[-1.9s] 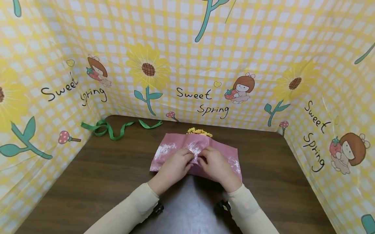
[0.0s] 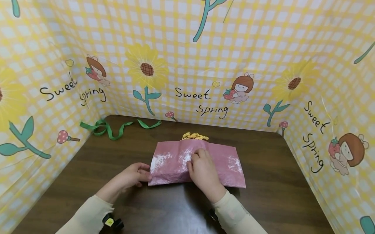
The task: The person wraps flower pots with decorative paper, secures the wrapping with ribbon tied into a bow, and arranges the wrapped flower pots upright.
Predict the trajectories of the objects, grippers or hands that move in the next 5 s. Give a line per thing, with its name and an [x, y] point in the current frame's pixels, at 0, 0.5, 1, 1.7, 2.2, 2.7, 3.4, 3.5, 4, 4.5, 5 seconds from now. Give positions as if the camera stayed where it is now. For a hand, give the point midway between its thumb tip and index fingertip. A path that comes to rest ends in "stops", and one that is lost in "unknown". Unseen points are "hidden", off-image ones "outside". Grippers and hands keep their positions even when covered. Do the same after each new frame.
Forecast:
pink wrapping paper: [189, 163] [188, 163] [188, 164] [190, 161] [190, 161] [193, 160] [196, 160] [196, 160] [200, 160] [202, 161] [203, 161]
left hand: [146, 171] [147, 175] [146, 170] [152, 176] [155, 173] [157, 170] [158, 165] [159, 165] [163, 163] [169, 161] [172, 161]
right hand: [185, 160] [186, 159] [184, 161] [180, 165] [179, 165] [179, 165] [181, 164] [181, 164] [181, 164] [181, 164] [185, 160]

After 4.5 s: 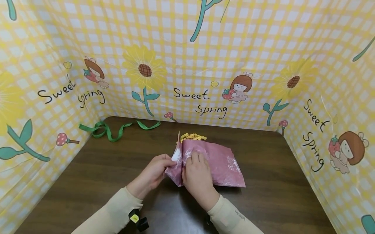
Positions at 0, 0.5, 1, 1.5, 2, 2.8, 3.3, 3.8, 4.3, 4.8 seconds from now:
pot of yellow flowers: [193, 138] [192, 138] [192, 138] [191, 139] [190, 139] [189, 140] [185, 140] stops
left hand: [168, 162] [171, 161] [172, 162] [173, 161] [176, 162] [182, 164] [181, 162] [182, 160] [183, 159] [185, 163]
right hand: [180, 165] [184, 161] [186, 162] [183, 162] [182, 162] [189, 157] stops

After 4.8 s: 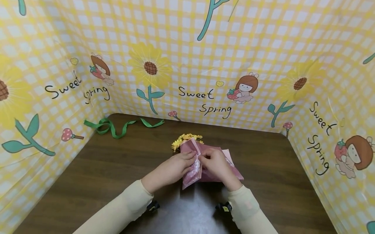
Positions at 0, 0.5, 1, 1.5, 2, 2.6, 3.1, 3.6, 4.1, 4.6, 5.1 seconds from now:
pink wrapping paper: [199, 164] [204, 164] [205, 163] [205, 164] [204, 164] [206, 162] [205, 161] [207, 166] stops
right hand: [193, 157] [192, 137] [189, 140] [188, 139] [189, 141] [187, 180] [196, 175] [226, 165] stops

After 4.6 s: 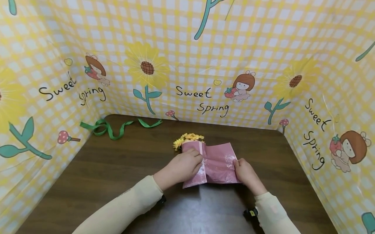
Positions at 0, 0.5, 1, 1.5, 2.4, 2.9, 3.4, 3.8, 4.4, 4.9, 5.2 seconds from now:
left hand: [195, 162] [195, 161] [198, 163] [198, 165] [200, 166] [201, 167] [199, 167] [197, 164] [199, 165] stops
right hand: [228, 162] [226, 163] [227, 159] [227, 155] [225, 152] [224, 151] [220, 151] [215, 148] [206, 148] [197, 151] [198, 150]

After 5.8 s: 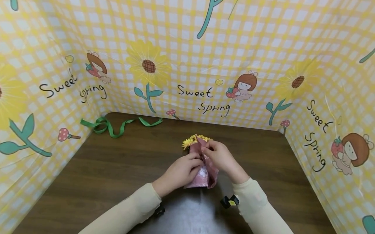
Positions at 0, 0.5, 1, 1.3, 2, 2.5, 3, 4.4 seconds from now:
pot of yellow flowers: [194, 140] [198, 140] [200, 141] [200, 141] [202, 140] [198, 140] [196, 140] [192, 142]
left hand: [196, 165] [193, 165] [191, 166] [189, 161] [187, 160] [188, 163] [191, 165] [198, 163]
right hand: [197, 150] [195, 149] [192, 147] [195, 144] [200, 149] [200, 151] [206, 173] [221, 176]

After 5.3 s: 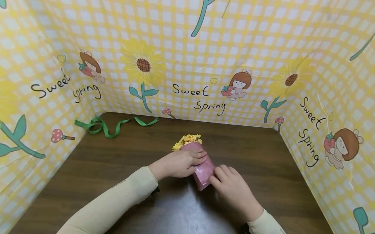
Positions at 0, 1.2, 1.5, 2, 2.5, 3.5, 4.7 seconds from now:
pot of yellow flowers: [187, 141] [189, 140] [190, 141] [190, 141] [191, 141] [193, 140] [199, 140]
right hand: [209, 177] [208, 173] [212, 173] [215, 174] [215, 173] [189, 189] [202, 161]

